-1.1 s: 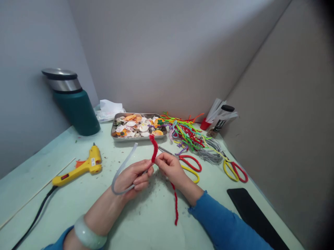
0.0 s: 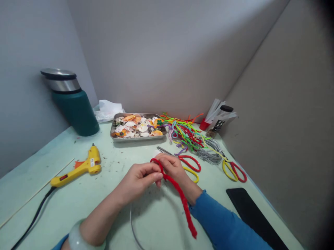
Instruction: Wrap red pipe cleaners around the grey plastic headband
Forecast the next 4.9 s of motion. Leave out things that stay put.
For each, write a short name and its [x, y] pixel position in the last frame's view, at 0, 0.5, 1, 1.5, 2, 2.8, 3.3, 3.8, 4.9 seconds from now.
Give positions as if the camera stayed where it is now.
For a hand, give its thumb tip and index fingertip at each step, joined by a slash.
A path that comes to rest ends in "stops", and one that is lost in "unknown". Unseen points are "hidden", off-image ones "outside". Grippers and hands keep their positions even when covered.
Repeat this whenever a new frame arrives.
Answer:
red pipe cleaner: [163, 174] [160, 169] [158, 168] [150, 166] [144, 174] [150, 169] [154, 161] [156, 162] [155, 167]
grey plastic headband: [132, 226] [141, 221] [140, 220] [143, 213] [139, 200] [143, 209] [145, 206] [146, 211] [148, 212]
left hand: [162, 174]/[162, 183] [158, 170]/[159, 175] [157, 170]/[156, 175] [153, 165]/[150, 168] [151, 158]/[146, 163] [153, 158]/[151, 161] [153, 158]/[152, 159] [155, 161]/[153, 163] [152, 163]/[154, 161]
right hand: [160, 158]/[155, 166] [160, 158]/[160, 158] [158, 159]/[159, 160] [154, 170]/[148, 169] [150, 175]/[145, 177] [154, 166]/[156, 167] [152, 168]/[151, 171] [154, 164]/[156, 172] [156, 162]/[155, 161]

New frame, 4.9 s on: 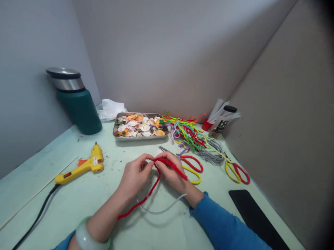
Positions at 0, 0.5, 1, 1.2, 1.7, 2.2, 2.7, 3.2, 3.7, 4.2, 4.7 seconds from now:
red pipe cleaner: [157, 167] [157, 167] [155, 161] stops
grey plastic headband: [149, 212] [149, 212] [146, 207] [140, 202] [111, 179] [110, 187] [120, 189] [153, 213] [150, 212] [152, 209] [150, 212]
left hand: [154, 162]/[156, 161] [154, 163]/[156, 164] [153, 161]/[153, 165] [154, 160]/[152, 165] [152, 162]/[150, 171] [155, 163]/[152, 169] [155, 161]/[152, 165] [158, 160]/[157, 160] [157, 157]/[153, 165] stops
right hand: [158, 161]/[157, 160] [157, 162]/[157, 161] [154, 165]/[154, 162] [154, 165]/[154, 163] [157, 161]/[159, 162] [155, 162]/[156, 163] [164, 154]/[163, 149] [159, 162]/[159, 158] [159, 164]/[158, 163] [161, 160]/[159, 161] [160, 161]/[159, 163]

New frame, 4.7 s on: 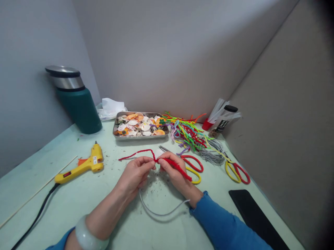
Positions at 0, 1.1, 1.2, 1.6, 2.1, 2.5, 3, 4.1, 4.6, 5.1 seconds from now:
grey plastic headband: [150, 212] [151, 210] [150, 211] [151, 214] [150, 212] [150, 209] [150, 209] [144, 154] [144, 133] [147, 136]
left hand: [158, 161]/[154, 164] [156, 159]/[154, 162] [156, 159]/[153, 161] [155, 161]/[153, 164] [156, 164]/[156, 166] [158, 166]/[154, 167] [158, 168]/[155, 168] [157, 159]/[157, 165] [156, 157]/[158, 167] [157, 158]/[159, 169]

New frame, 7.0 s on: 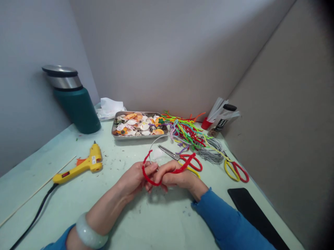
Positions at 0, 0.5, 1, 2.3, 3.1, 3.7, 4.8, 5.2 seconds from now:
red pipe cleaner: [158, 184] [158, 191] [158, 169] [158, 166] [156, 167] [158, 169] [162, 168] [161, 171]
grey plastic headband: [159, 138] [161, 137] [143, 129] [145, 189] [135, 181] [119, 159] [143, 139] [149, 147]
left hand: [159, 162]/[155, 179] [161, 165]/[161, 180] [152, 155]/[153, 163] [154, 158]/[154, 163] [152, 157]/[152, 160] [152, 161]/[150, 163] [155, 162]/[156, 156] [153, 159]/[156, 157]
right hand: [163, 180]/[156, 186] [163, 190]/[158, 196] [158, 161]/[155, 160] [155, 162]/[158, 168] [154, 163]/[155, 168] [155, 163]/[153, 160] [158, 158]/[159, 160] [155, 161]/[157, 165]

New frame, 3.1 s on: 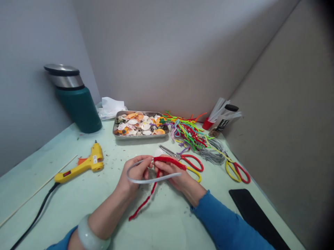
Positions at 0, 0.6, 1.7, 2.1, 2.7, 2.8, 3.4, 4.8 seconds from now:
red pipe cleaner: [158, 167] [160, 169] [163, 168] [163, 172] [155, 161] [156, 161] [158, 164] [158, 157]
grey plastic headband: [137, 181] [121, 159] [145, 139] [151, 147] [166, 153] [168, 155] hidden hidden
left hand: [153, 157]/[154, 160] [153, 161]/[152, 163] [156, 162]/[158, 156] [154, 159]/[157, 157] [155, 158]/[156, 156] [155, 158]/[156, 156] [157, 159]/[155, 158] [155, 163]/[161, 157]
right hand: [156, 163]/[156, 168] [157, 163]/[155, 160] [160, 158]/[161, 160] [157, 161]/[159, 165] [156, 166]/[154, 170] [157, 166]/[155, 170] [155, 161]/[154, 162] [157, 172]/[150, 170]

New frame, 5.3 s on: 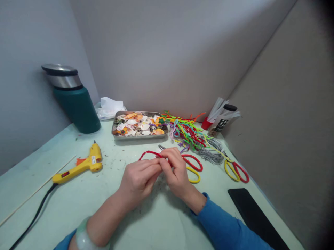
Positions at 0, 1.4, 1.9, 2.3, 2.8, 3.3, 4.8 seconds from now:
red pipe cleaner: [158, 156] [150, 154] [153, 151] [169, 149] [168, 153] [169, 154] [173, 155]
grey plastic headband: hidden hidden [140, 164] [148, 138] [148, 133] [163, 140] hidden
left hand: [158, 171]/[167, 171] [151, 157]/[146, 149] [151, 160]/[152, 153] [147, 158]/[148, 157] [156, 169]/[162, 153] [156, 162]/[162, 153] [154, 164]/[158, 163]
right hand: [163, 159]/[159, 159] [160, 160]/[156, 164] [155, 164]/[154, 166] [165, 154]/[165, 154] [161, 158]/[160, 156] [160, 157]/[158, 156] [161, 157]/[159, 159]

